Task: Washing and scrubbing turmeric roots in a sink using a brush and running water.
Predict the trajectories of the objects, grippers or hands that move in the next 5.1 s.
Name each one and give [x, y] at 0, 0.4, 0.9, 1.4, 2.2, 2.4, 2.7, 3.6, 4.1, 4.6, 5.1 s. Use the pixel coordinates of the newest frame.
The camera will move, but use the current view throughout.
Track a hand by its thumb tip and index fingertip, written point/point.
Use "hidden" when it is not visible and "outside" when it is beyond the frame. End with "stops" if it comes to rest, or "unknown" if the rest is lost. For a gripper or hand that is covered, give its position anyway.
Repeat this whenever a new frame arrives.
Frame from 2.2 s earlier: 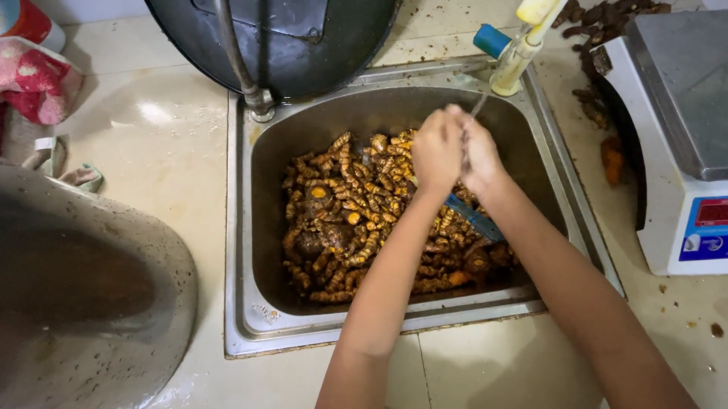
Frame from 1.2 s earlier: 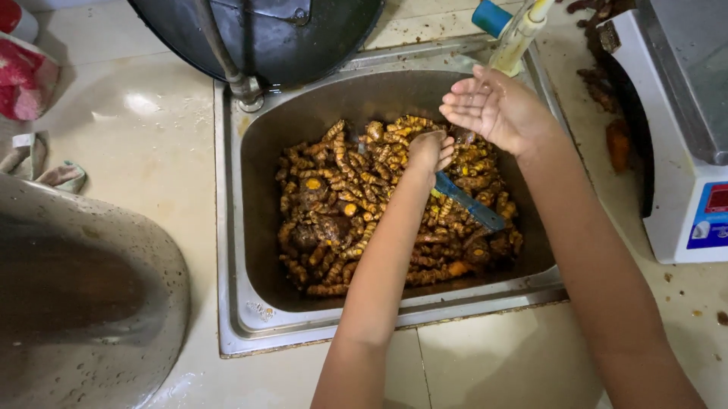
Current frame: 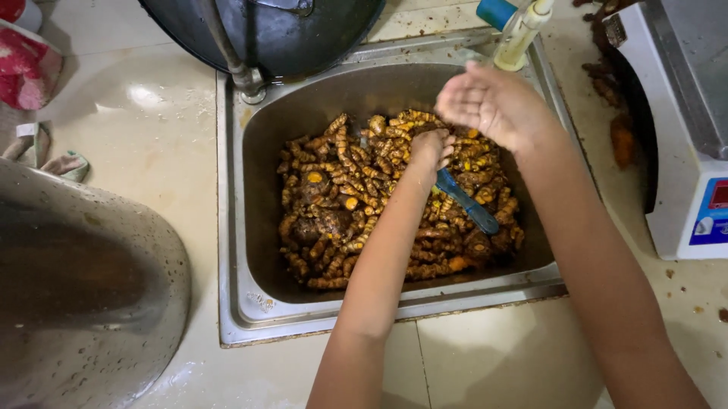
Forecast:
left hand: [444, 130]/[448, 132] [450, 92]/[450, 104] [463, 131]/[456, 135] [442, 107]/[446, 121] [410, 103]/[421, 110] [403, 110]/[409, 115] [399, 112]/[406, 114] [400, 115]/[409, 116] [460, 132]/[453, 139] [452, 151]/[449, 153] [445, 153]/[445, 158]
right hand: [465, 66]/[453, 88] [413, 121]/[408, 147] [410, 192]/[425, 211] [419, 222]/[439, 190] [414, 184]/[418, 169] [449, 93]/[445, 90] [428, 174]/[419, 173] [432, 201]/[441, 202] [454, 109]/[451, 97] [423, 217]/[410, 213] [427, 231]/[420, 229]

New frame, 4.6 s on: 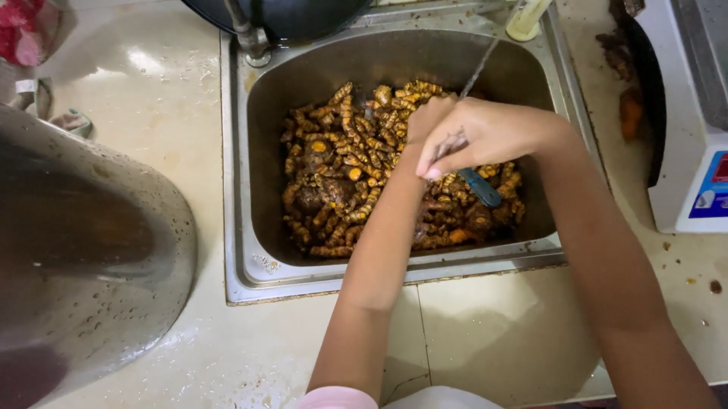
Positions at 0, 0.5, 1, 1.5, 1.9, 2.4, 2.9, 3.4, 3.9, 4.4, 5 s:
blue scrub brush with yellow bristles: [475, 183] [475, 183] [475, 183] [475, 183] [475, 183] [475, 183] [448, 160] [445, 97] [501, 54] [493, 71] [528, 49]
round turmeric root with orange cut end: [318, 153] [318, 153] [318, 153] [318, 153] [318, 153] [317, 155] [315, 157] [325, 137] [449, 82] [446, 86] [442, 90]
left hand: [460, 122]/[456, 125] [452, 125]/[451, 131] [458, 122]/[460, 132] [445, 69]/[458, 74] [475, 59]/[478, 88] [393, 92]/[402, 103] [327, 151]/[309, 147] [335, 144]/[321, 120] [438, 71]/[443, 79] [436, 74]/[450, 82] [449, 81]/[443, 79]
right hand: [430, 181]/[418, 178] [434, 197]/[426, 196] [428, 182]/[433, 164] [465, 61]/[455, 70] [482, 43]/[473, 36] [489, 25]/[469, 18] [429, 171]/[442, 134] [441, 111]/[445, 65] [488, 53]/[491, 9] [459, 106]/[448, 58] [507, 100]/[482, 72]

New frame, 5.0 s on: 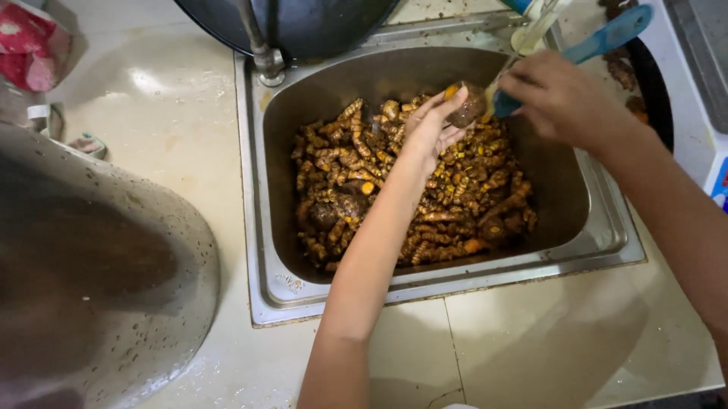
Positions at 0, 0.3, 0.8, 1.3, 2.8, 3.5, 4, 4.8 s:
blue scrub brush with yellow bristles: [557, 65] [540, 71] [538, 87] [496, 133] [490, 89] [473, 137] [475, 133] [512, 137]
round turmeric root with orange cut end: [464, 105] [461, 107] [466, 103] [455, 80] [460, 122] [438, 100] [440, 101] [475, 98]
left hand: [465, 94]/[454, 91] [463, 94]/[459, 101] [461, 97]/[453, 91] [448, 88]/[436, 66] [453, 104]/[451, 113] [430, 91]/[423, 100] [447, 91]/[436, 87] [492, 101]/[423, 69]
right hand: [521, 111]/[496, 85] [499, 112]/[483, 101] [505, 104]/[503, 57] [460, 130]/[461, 101] [469, 65]/[482, 58] [457, 114]/[465, 105] [455, 109]/[467, 96] [505, 110]/[516, 96]

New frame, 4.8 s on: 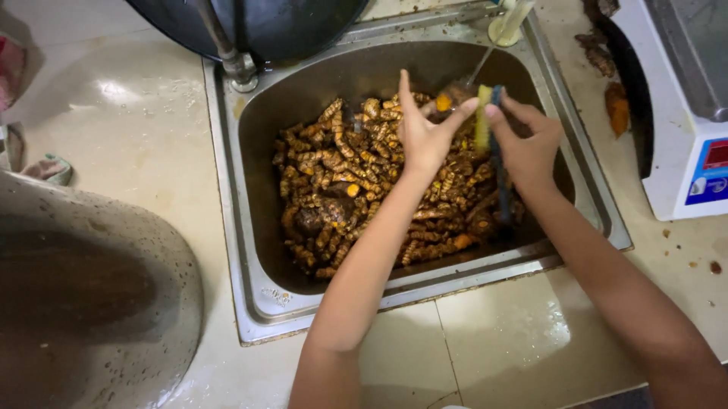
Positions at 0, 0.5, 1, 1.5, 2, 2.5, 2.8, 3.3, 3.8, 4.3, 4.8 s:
blue scrub brush with yellow bristles: [495, 139] [484, 108] [486, 111] [466, 120] [485, 104] [479, 73] [477, 87] [484, 81] [480, 109] [472, 84] [482, 70]
round turmeric root with orange cut end: [454, 103] [448, 103] [441, 104] [426, 98] [435, 97] [415, 124] [416, 128] [420, 128] [426, 136] [423, 101] [426, 101]
left hand: [473, 102]/[402, 70] [458, 92]/[424, 80] [466, 92]/[408, 78] [441, 91]/[425, 89] [434, 85]/[436, 87] [434, 97]/[418, 96] [435, 100]/[421, 106] [437, 105]/[423, 111] [447, 109]/[432, 110] [419, 77]/[432, 86] [414, 76]/[422, 87]
right hand: [487, 109]/[497, 94] [473, 83]/[485, 73] [473, 95]/[486, 86] [462, 93]/[468, 84] [458, 120]/[473, 77] [446, 136]/[421, 128] [442, 145]/[425, 138] [459, 142]/[439, 127] [465, 159]/[440, 145] [459, 103]/[460, 71] [454, 102]/[433, 94]

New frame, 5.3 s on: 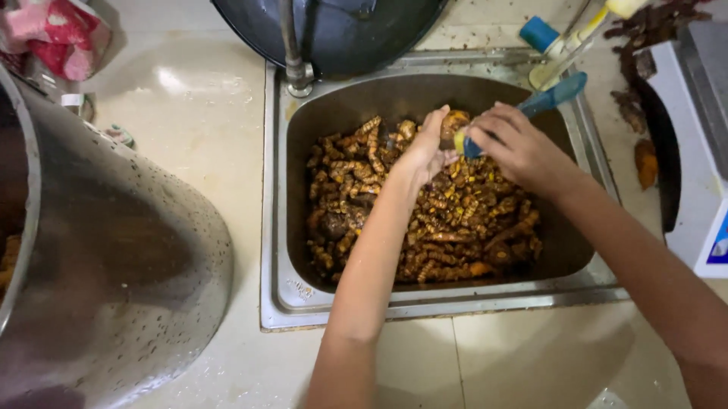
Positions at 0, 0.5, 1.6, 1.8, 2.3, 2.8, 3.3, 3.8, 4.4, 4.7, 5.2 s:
blue scrub brush with yellow bristles: [519, 115] [522, 109] [535, 126] [534, 117] [522, 109] [529, 143] [492, 173] [488, 176] [491, 171] [566, 142] [535, 150]
round turmeric root with orange cut end: [454, 127] [460, 130] [465, 155] [457, 152] [472, 135] [488, 142] hidden hidden [468, 189] [502, 101] [498, 109]
left hand: [449, 102]/[449, 110] [464, 105]/[465, 111] [481, 136]/[478, 142] [469, 132]/[473, 139] [465, 109]/[482, 125] [493, 126]/[486, 129] [474, 212]/[466, 172] [474, 212]/[461, 176] [472, 194]/[460, 162] [498, 85]/[493, 93] [464, 85]/[503, 94]
right hand: [478, 146]/[469, 128] [478, 153]/[465, 140] [482, 182]/[462, 177] [501, 141]/[485, 132] [512, 116]/[531, 73] [525, 130]/[550, 95] [476, 181]/[481, 143] [474, 183]/[475, 147] [479, 171]/[484, 142] [579, 129]/[590, 95] [558, 117]/[545, 123]

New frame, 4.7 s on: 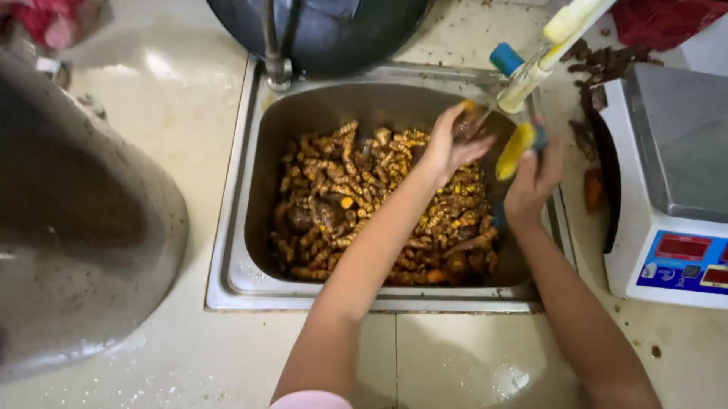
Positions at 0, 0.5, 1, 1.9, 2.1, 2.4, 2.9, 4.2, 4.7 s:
blue scrub brush with yellow bristles: [519, 165] [499, 174] [466, 162] [478, 157] [474, 161] [478, 158] [482, 152] [498, 142] [512, 142]
round turmeric root with orange cut end: [469, 123] [464, 130] [434, 161] [439, 162] [438, 162] [439, 164] [435, 170] stops
left hand: [464, 106]/[463, 115] [434, 103]/[469, 116] [431, 130]/[438, 146] [446, 151]/[447, 164] [446, 157]/[445, 166] [447, 154]/[448, 165] [440, 163]/[443, 178] [440, 139]/[440, 161] [427, 152]/[433, 168]
right hand: [530, 153]/[541, 124] [521, 145]/[509, 150] [457, 174]/[458, 148] [439, 193]/[417, 184] [429, 196]/[421, 177] [433, 197]/[417, 181] [446, 204]/[422, 184] [471, 159]/[451, 144] [479, 160]/[453, 148]

